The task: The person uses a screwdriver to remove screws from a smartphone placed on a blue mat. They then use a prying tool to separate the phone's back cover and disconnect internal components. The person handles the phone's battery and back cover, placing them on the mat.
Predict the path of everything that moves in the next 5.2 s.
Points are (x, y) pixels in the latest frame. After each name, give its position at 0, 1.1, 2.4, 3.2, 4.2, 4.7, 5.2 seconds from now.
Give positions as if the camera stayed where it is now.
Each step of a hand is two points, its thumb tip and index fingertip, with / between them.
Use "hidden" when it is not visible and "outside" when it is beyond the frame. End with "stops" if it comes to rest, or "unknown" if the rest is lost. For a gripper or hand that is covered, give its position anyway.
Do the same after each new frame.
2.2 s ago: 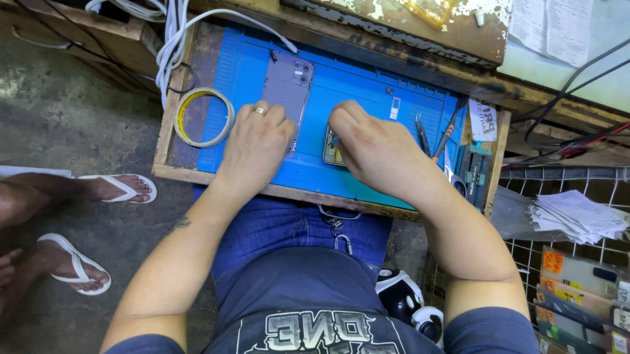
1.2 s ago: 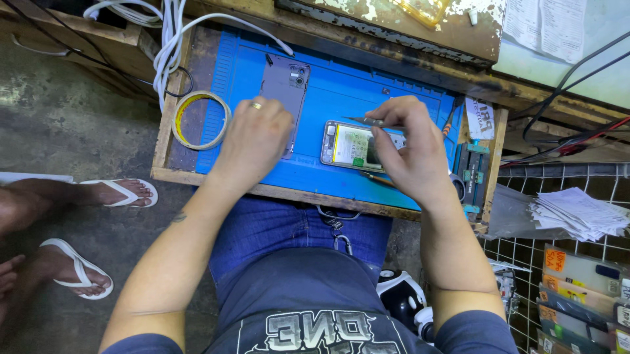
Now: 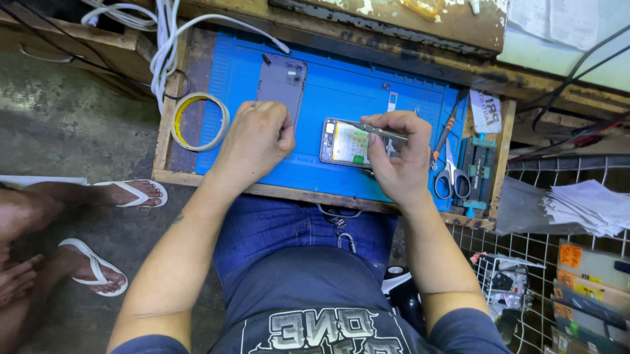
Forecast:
thin metal screwdriver: (379, 132) (378, 151) (354, 147) (331, 149) (331, 150) hidden hidden
left hand: (285, 129)/(281, 128) (325, 155)/(318, 129) (323, 158)/(329, 137) (301, 148)/(312, 136) (278, 108)/(276, 114) (284, 106)/(274, 105) (298, 142)/(297, 137)
right hand: (372, 136)/(390, 122) (364, 156)/(398, 134) (343, 155)/(360, 124) (331, 156)/(341, 150) (330, 152)/(353, 150) (328, 143)/(351, 144) (329, 144)/(348, 144)

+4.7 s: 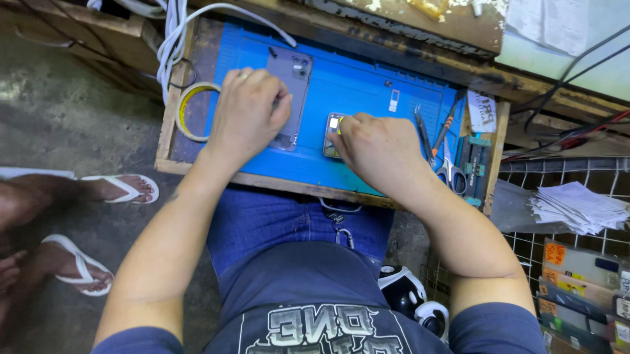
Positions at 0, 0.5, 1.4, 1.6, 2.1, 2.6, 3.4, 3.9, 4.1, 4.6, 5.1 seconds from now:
thin metal screwdriver: hidden hidden (364, 142) (366, 144) (361, 146) (357, 147) (343, 152) hidden hidden hidden hidden
left hand: (288, 99)/(278, 99) (302, 136)/(301, 131) (327, 158)/(331, 133) (329, 159)/(333, 136) (336, 160)/(340, 143) (327, 161)/(341, 136) (323, 164)/(336, 139) (241, 146)/(239, 125) (241, 145)/(237, 125) (256, 144)/(259, 140) (264, 143)/(258, 143)
right hand: (332, 137)/(356, 139) (334, 138)/(352, 138) (356, 153)/(380, 124) (357, 153)/(381, 123) (355, 155)/(372, 126) (350, 153)/(362, 130) (341, 155)/(351, 150) (342, 155)/(352, 146) (344, 152)/(345, 143) (339, 154)/(353, 147) (335, 151)/(349, 144)

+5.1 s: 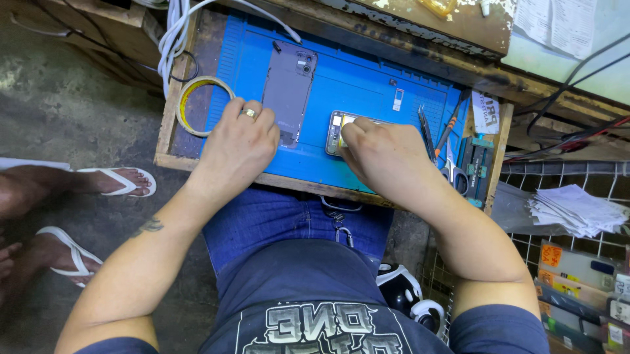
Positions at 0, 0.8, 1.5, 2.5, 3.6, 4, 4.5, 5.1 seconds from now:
thin metal screwdriver: hidden hidden (349, 103) (347, 116) (347, 116) (345, 114) (346, 115) (350, 112)
left hand: (268, 139)/(262, 139) (265, 132)/(260, 132) (247, 166)/(242, 157) (261, 146)/(256, 144) (221, 133)/(213, 129) (254, 147)/(243, 140) (233, 122)/(224, 119) (195, 197)/(181, 178)
right hand: (340, 149)/(355, 142) (310, 144)/(292, 128) (303, 134)/(283, 122) (302, 144)/(268, 135) (304, 144)/(267, 136) (303, 145)/(267, 136) (304, 144)/(268, 137) (305, 142)/(279, 126)

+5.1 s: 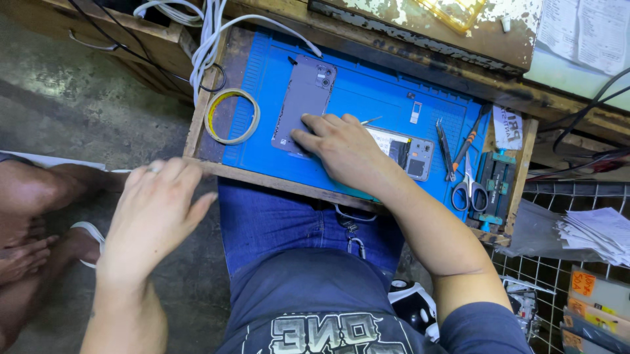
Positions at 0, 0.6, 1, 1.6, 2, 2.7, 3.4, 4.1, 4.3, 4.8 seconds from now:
thin metal screwdriver: (366, 122) (384, 102) (384, 103) (382, 106) (382, 108) (370, 91) (370, 91) (371, 90) (371, 91) (360, 96)
left hand: (214, 195)/(203, 176) (295, 91)/(294, 84) (294, 84)/(291, 86) (290, 83)/(286, 85) (290, 80)/(287, 77) (288, 94)/(281, 93) (293, 87)/(288, 86) (281, 118)/(274, 120) (280, 126)/(267, 125) (232, 166)/(233, 158)
right hand: (321, 149)/(297, 133) (322, 130)/(317, 107) (321, 132)/(315, 108) (323, 132)/(315, 108) (321, 130)/(314, 103) (313, 109)/(303, 76) (312, 112)/(300, 80) (312, 111)/(303, 78) (311, 110)/(300, 78) (307, 111)/(299, 92)

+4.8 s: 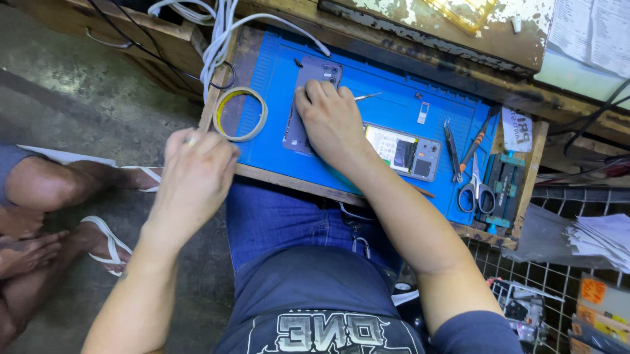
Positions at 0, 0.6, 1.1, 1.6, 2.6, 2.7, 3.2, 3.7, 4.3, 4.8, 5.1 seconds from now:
thin metal screwdriver: (360, 97) (356, 92) (359, 101) (355, 101) (354, 102) (355, 104) (354, 102) (354, 104) (355, 108) (346, 107) (351, 104)
purple phone back cover: (303, 104) (294, 114) (296, 118) (292, 115) (295, 117) (294, 118) (294, 116) (293, 114) (293, 118) (291, 115) (291, 108)
left hand: (232, 166)/(233, 157) (294, 171)/(291, 144) (295, 167)/(293, 143) (295, 166)/(292, 144) (295, 165)/(293, 146) (295, 166)/(293, 146) (295, 166)/(293, 146) (293, 163)/(292, 143) (295, 166)/(289, 159) outside (186, 176)/(179, 172)
right hand: (308, 112)/(300, 92) (301, 100)/(294, 102) (303, 104)/(293, 104) (299, 100)/(296, 101) (300, 102)/(296, 102) (300, 104)/(298, 105) (301, 100)/(298, 100) (299, 99)/(296, 96) (298, 108)/(300, 106) (292, 110)/(290, 105) (295, 102)/(294, 100)

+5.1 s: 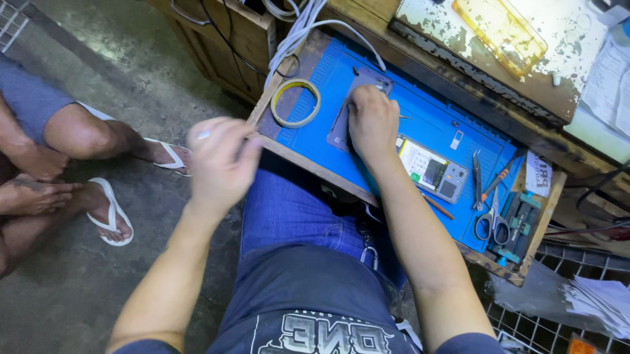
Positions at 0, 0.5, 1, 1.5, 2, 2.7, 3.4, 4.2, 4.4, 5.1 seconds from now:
purple phone back cover: (348, 110) (355, 121) (355, 121) (354, 117) (352, 116) (353, 119) (353, 118) (353, 118) (354, 119) (352, 128)
left hand: (255, 143)/(249, 138) (348, 104)/(344, 108) (349, 104)/(347, 107) (347, 109)/(344, 111) (345, 102)/(343, 106) (344, 101)/(346, 104) (342, 102)/(345, 105) (342, 109)/(343, 112) (342, 111)/(341, 116) (347, 100)/(345, 101)
right hand: (352, 105)/(351, 103) (367, 104)/(362, 98) stops

